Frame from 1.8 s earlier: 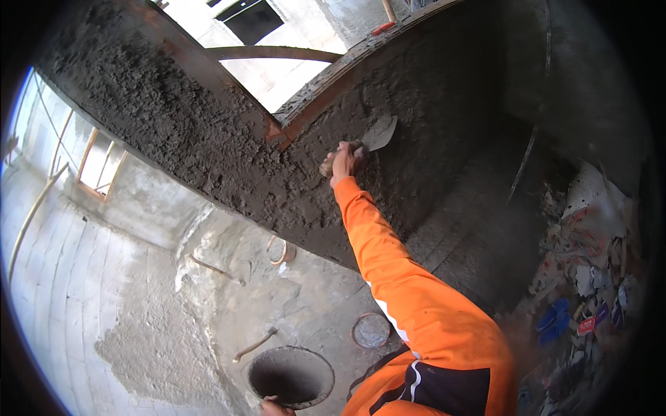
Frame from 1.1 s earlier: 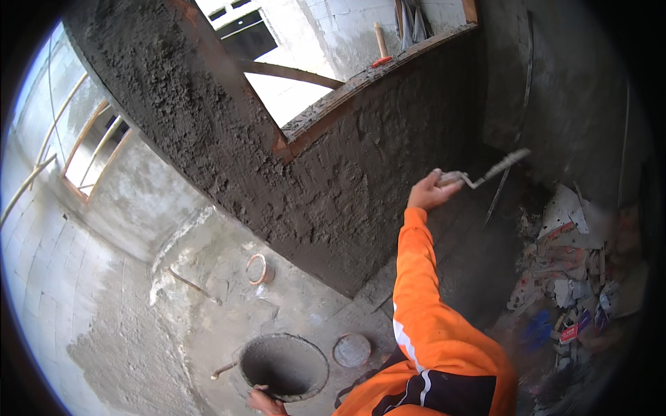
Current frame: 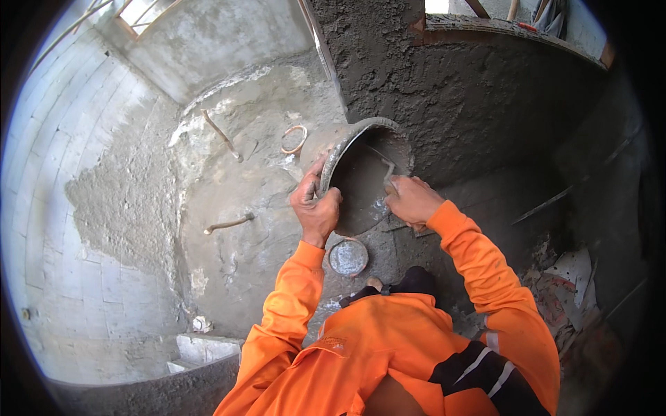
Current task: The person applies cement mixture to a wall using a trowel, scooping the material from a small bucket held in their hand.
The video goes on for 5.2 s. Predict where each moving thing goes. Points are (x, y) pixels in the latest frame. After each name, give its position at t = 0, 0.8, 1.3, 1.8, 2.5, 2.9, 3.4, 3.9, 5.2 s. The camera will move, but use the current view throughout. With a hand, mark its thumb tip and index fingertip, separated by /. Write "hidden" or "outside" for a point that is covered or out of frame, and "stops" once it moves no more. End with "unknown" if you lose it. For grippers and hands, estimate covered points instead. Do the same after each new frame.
wooden-handled steel trowel: (387, 172) (386, 203) (555, 183) (459, 115) (530, 92) (497, 112) (478, 94) (531, 87) (439, 72)
gray cement-coated bucket: (359, 175) (338, 193) (272, 259) (262, 262) (264, 264) (275, 255) (272, 262) (269, 263) (259, 267)
left hand: (333, 193)/(327, 190) (305, 211)/(299, 206) (247, 273)/(246, 270) (233, 281)/(231, 276) (236, 280)/(236, 274) (246, 267)/(246, 266) (244, 275)/(243, 271) (242, 279)/(241, 277) (232, 280)/(233, 278)
right hand: (392, 196)/(392, 186) (425, 223)/(391, 213) (526, 161)/(544, 170) (446, 105)/(441, 105) (531, 108)/(529, 87) (479, 126)/(488, 114) (473, 78)/(467, 80) (530, 92)/(526, 83) (429, 79)/(423, 72)

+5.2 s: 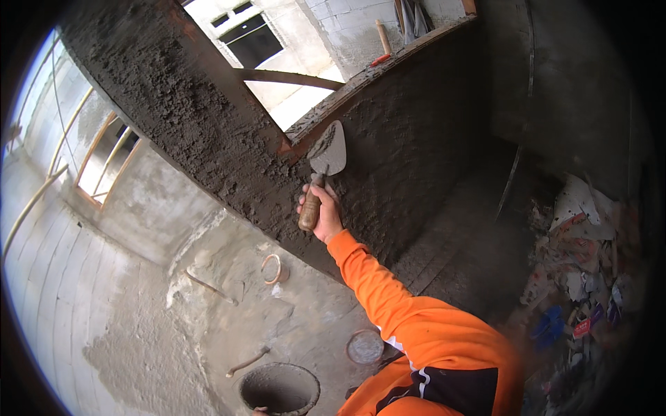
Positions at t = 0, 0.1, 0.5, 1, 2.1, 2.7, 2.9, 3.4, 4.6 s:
wooden-handled steel trowel: (322, 173) (334, 175) (499, 143) (343, 321) (313, 278) (332, 306) (326, 266) (347, 304) (359, 228)
gray cement-coated bucket: (279, 389) (282, 383) (284, 380) (299, 344) (297, 294) (302, 278) (306, 288) (304, 289) (277, 409)
left hand: (260, 407)/(260, 405) (263, 403)/(262, 400) (266, 398)/(265, 395) (280, 361)/(264, 352) (279, 308)/(268, 287) (282, 302)/(276, 291) (290, 307)/(282, 294) (283, 319)/(279, 313) outside
right hand: (315, 186)/(311, 181) (344, 177)/(333, 171) (465, 138)/(490, 137) (374, 331)/(362, 317) (348, 298)/(337, 279) (352, 298)/(334, 311) (350, 293)/(343, 270) (361, 306)/(349, 312) (339, 248)/(358, 235)

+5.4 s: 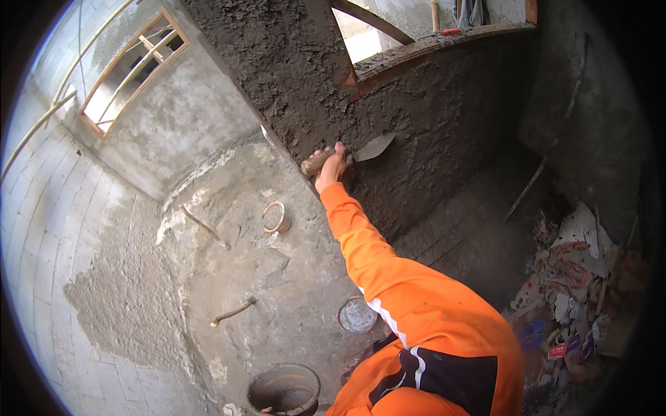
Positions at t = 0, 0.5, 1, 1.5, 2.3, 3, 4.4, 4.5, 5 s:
wooden-handled steel trowel: (352, 156) (464, 175) (403, 183) (384, 118) (360, 298) (534, 284) (523, 357) (518, 357) (462, 287)
gray cement-coated bucket: (283, 391) (291, 389) (289, 384) (295, 389) (321, 400) (368, 405) (307, 374) stops
orange-rimmed mortar bucket with wire handle: (357, 314) (357, 314) (357, 314) (357, 314) (357, 314) (357, 314) (364, 308) (370, 303) (434, 313)
left hand: (266, 405)/(265, 408) (272, 401)/(273, 401) (271, 391)/(272, 390) (269, 391)/(271, 390) (314, 412)/(315, 415) outside (350, 322)/(354, 329) (356, 314)/(352, 317) (396, 347)/(397, 346)
right hand: (341, 143)/(332, 148) (433, 176)/(442, 160) (391, 181)/(387, 185) (376, 110)/(368, 113) (383, 315)/(374, 299) (538, 290)/(541, 293) (520, 364)/(522, 367) (515, 365)/(518, 366) (463, 298)/(466, 296)

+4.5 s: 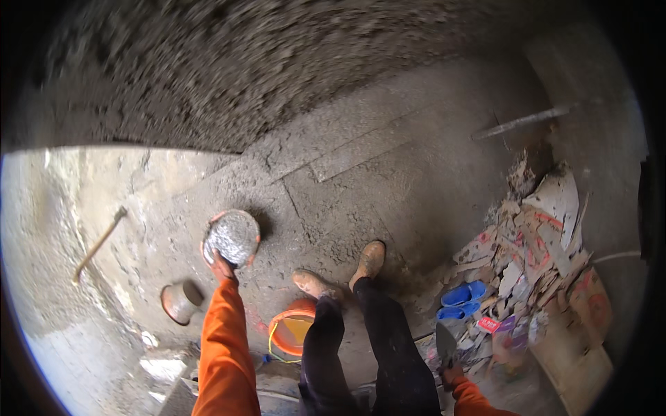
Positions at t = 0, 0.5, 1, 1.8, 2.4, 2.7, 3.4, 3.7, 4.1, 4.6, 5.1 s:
wooden-handled steel trowel: (447, 354) (394, 213) (378, 212) (414, 197) (410, 208) (454, 203) (414, 133) (464, 198) (434, 176) (456, 196) (465, 236)
orange-rimmed mortar bucket with wire handle: (232, 238) (332, 278) (316, 291) (334, 270) (379, 227) (406, 197) (406, 202) (403, 205) (396, 208) (395, 209) (390, 208)
left hand: (219, 246)/(218, 246) (272, 318)/(272, 321) (295, 334)/(307, 352) (303, 327)/(304, 326) (366, 271)/(364, 284) (399, 235)/(403, 245) (360, 214)/(370, 232) (357, 208)/(359, 216) (352, 203)/(354, 210) stops
right hand: (440, 365)/(443, 365) (393, 234)/(397, 228) (380, 218)/(379, 221) (407, 201)/(406, 203) (422, 216)/(417, 217) (452, 206)/(452, 202) (420, 146)/(425, 141) (454, 208)/(453, 207) (438, 197)/(441, 193) (452, 197)/(456, 197) (456, 239)/(452, 239)

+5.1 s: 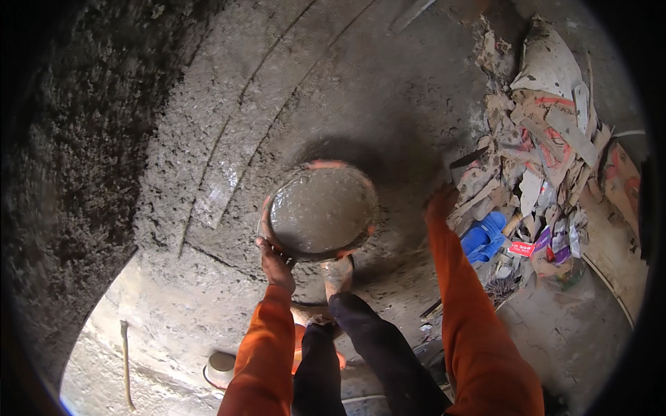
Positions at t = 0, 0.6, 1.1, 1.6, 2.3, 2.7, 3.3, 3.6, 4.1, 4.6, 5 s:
wooden-handled steel trowel: (458, 170) (468, 217) (379, 192) (373, 225) hidden hidden (360, 255) (370, 184) (375, 259) outside outside
orange-rimmed mortar bucket with wire handle: (319, 210) (324, 199) (349, 195) (322, 202) stops
left hand: (261, 237)/(278, 233) (263, 230)/(271, 220) (307, 209)/(299, 191) (228, 243)/(240, 227) (159, 408)/(163, 398) outside outside outside outside outside outside
right hand: (446, 181)/(442, 180) (457, 231)/(462, 224) (386, 226)/(388, 213) (384, 259)/(387, 247) unknown

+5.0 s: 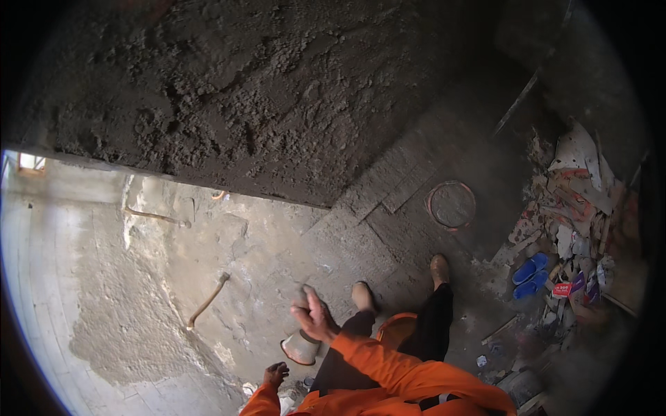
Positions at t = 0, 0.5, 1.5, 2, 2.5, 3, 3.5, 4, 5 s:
wooden-handled steel trowel: (309, 300) (474, 213) (465, 274) (305, 112) (467, 164) (461, 191) (513, 214) outside (352, 141)
orange-rimmed mortar bucket with wire handle: (451, 205) (451, 205) (451, 205) (451, 205) (451, 205) (450, 205) (487, 243) (519, 314) (506, 306)
left hand: (284, 363)/(285, 363) (349, 415)/(351, 415) (453, 345)/(449, 341) (520, 358)/(519, 356) (470, 225)/(467, 235) (448, 217)/(439, 213) (506, 260)/(495, 262) (533, 319)/(518, 328) (515, 307)/(496, 313)
right hand: (301, 303)/(306, 283) (467, 230)/(470, 225) (493, 265)/(481, 258) (354, 99)/(346, 95) (475, 154)/(470, 148) (466, 193)/(462, 188) (523, 188)/(514, 186) outside (347, 48)/(346, 58)

